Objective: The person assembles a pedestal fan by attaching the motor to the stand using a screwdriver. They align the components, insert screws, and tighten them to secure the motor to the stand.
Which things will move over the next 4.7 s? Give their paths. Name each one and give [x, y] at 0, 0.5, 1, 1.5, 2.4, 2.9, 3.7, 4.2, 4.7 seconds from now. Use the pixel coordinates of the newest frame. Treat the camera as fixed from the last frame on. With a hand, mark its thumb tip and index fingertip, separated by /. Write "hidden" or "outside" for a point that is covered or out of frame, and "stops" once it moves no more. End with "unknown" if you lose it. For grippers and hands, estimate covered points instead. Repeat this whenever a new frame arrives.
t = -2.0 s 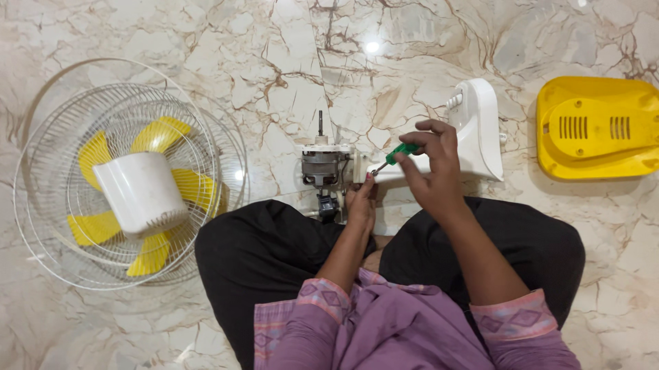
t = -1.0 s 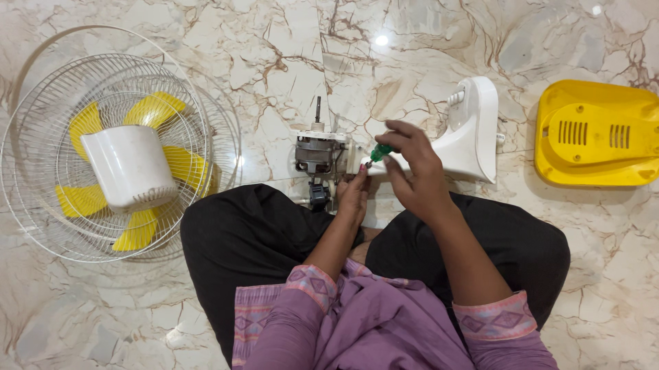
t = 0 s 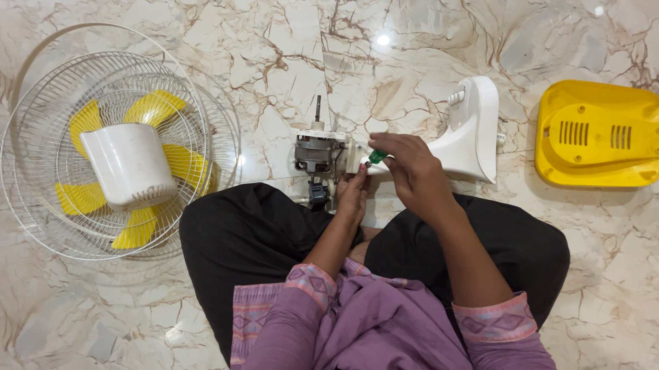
green-handled screwdriver: [376, 156] [374, 156] [374, 156] [375, 153] [376, 154] [381, 153] [390, 154] [396, 152] [396, 155]
right hand: [387, 160]/[374, 143] [385, 159]/[374, 144] [386, 159]/[374, 144] [386, 159]/[375, 141] [376, 163]/[379, 148] [391, 154]/[384, 139] [384, 152]/[394, 138] [397, 148]/[409, 135] [395, 153]/[405, 137]

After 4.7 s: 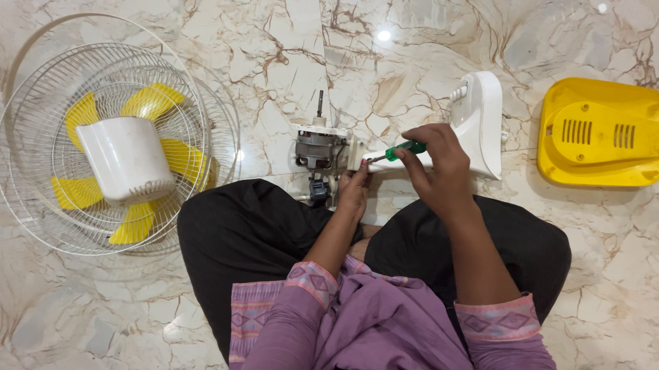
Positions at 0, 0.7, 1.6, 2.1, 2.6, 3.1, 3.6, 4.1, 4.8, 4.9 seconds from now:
green-handled screwdriver: [398, 152] hidden [381, 216] stops
white plastic fan stand: [468, 140] [457, 135] [466, 117] [466, 128] [470, 134] [471, 120] [486, 93] [489, 63] [475, 19] [464, 7]
grey metal fan motor: [317, 148] [317, 150] [332, 169] [334, 167] [339, 159] [341, 155] [347, 153] [371, 148] [428, 159] [429, 158]
left hand: [364, 163]/[363, 161] [361, 159]/[365, 156] [366, 156]/[368, 157] [360, 151]/[369, 155] [387, 182]/[374, 162] [372, 172]/[374, 138] [381, 173]/[388, 139] [408, 137]/[407, 112] [401, 123]/[403, 103] [396, 125]/[398, 106]
right hand: [398, 150]/[408, 134] [403, 189]/[387, 181] [380, 184]/[380, 180] [382, 163]/[378, 161] [388, 153]/[377, 153] [406, 141]/[381, 138] [399, 135]/[391, 137] [413, 130]/[410, 131] [404, 131]/[420, 129] [400, 133]/[419, 129]

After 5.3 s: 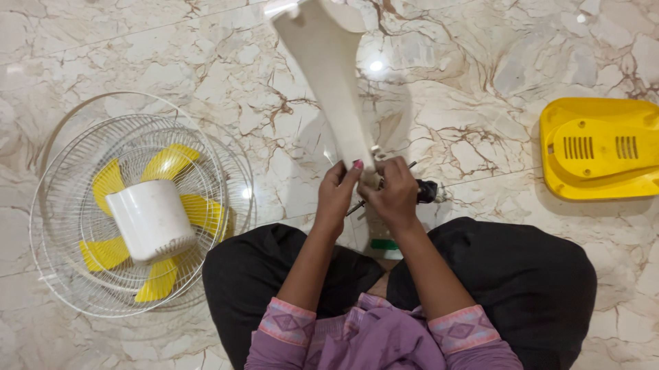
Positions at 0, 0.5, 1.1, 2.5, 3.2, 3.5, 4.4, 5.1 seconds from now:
white plastic fan stand: [329, 72] [251, 135] [247, 150] [261, 159] [262, 163] stops
grey metal fan motor: [404, 189] [378, 184] [377, 173] [382, 170] [377, 171] [377, 169] [383, 172] [383, 172]
left hand: [357, 166]/[360, 162] [312, 180]/[321, 184] [311, 190]/[321, 187] [316, 187]/[329, 180] [324, 183]/[329, 186] [325, 183]/[331, 185] stops
right hand: [362, 180]/[376, 168] [329, 205]/[327, 199] [326, 211]/[330, 190] [380, 181]/[398, 164] [382, 194]/[394, 174] [383, 192]/[394, 171] [348, 187]/[343, 177] [347, 184]/[340, 177]

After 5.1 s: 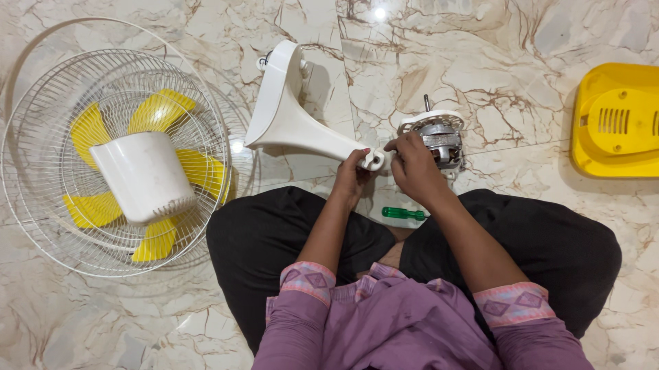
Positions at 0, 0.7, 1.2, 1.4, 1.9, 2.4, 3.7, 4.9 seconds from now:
white plastic fan stand: [291, 122] [296, 120] [295, 116] [296, 115] [296, 113] [301, 108] [369, 42] [407, 23]
grey metal fan motor: [438, 142] [438, 142] [436, 152] [437, 155] [438, 153] [440, 152] [454, 166] [480, 178]
left hand: [364, 150]/[370, 155] [370, 151]/[377, 167] [363, 150]/[375, 168] [364, 151]/[376, 161] [367, 150]/[378, 159] [369, 145]/[379, 144] [413, 135]/[402, 126] [437, 141]/[420, 121]
right hand: [396, 158]/[389, 148] [385, 186]/[386, 175] [374, 173]/[381, 176] [375, 173]/[382, 175] [369, 182]/[363, 178] [425, 172]/[416, 176] [449, 149]/[448, 139] [453, 151]/[451, 143]

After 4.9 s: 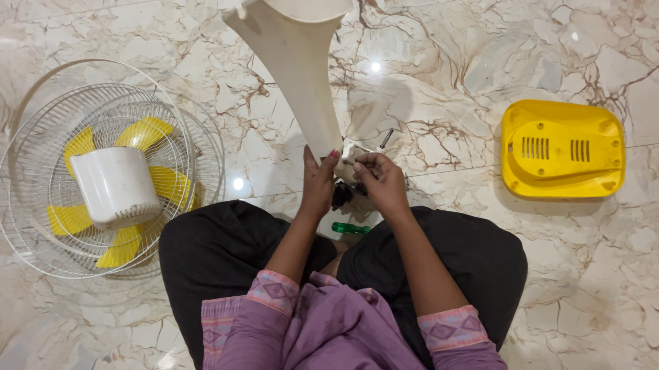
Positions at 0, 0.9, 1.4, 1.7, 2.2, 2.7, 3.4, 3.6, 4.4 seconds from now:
white plastic fan stand: [300, 64] [299, 75] [296, 89] [298, 84] [294, 97] [285, 108] [269, 87] [277, 84] [277, 100]
grey metal fan motor: [358, 177] [363, 175] [362, 176] [363, 179] [366, 172] [383, 170] [347, 195] [331, 209] [324, 217]
small metal screw: [349, 161] [363, 148] hidden hidden hidden hidden hidden hidden hidden
left hand: [335, 153]/[328, 141] [332, 151]/[328, 139] [344, 162]/[334, 149] [353, 169]/[335, 152] [353, 178]/[325, 148] [343, 157]/[303, 130] [305, 134]/[292, 114] [305, 139]/[296, 118] [274, 143]/[306, 145]
right hand: [357, 166]/[358, 160] [379, 149]/[372, 150] [350, 155]/[354, 150] [354, 150]/[355, 151] [347, 171]/[351, 148] [373, 194]/[399, 155] [350, 179]/[367, 191] [338, 192]/[354, 205] [326, 204]/[344, 216]

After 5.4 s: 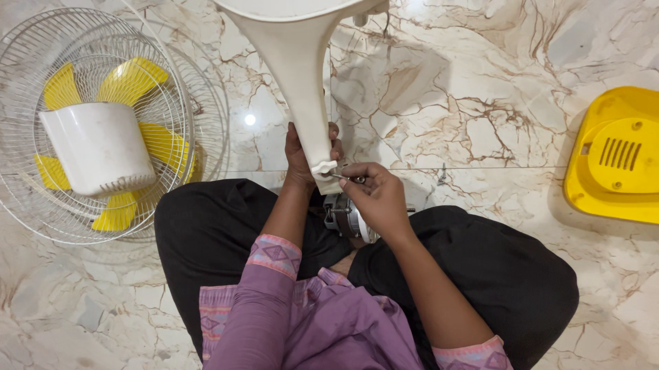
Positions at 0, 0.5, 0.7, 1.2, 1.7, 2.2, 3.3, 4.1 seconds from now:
right hand: [343, 181]/[345, 171] [338, 187]/[341, 179] [332, 187]/[338, 181] [333, 186]/[339, 179] [332, 184]/[338, 177] [331, 181]/[340, 177] [360, 180]/[361, 157] [344, 151]/[351, 142]

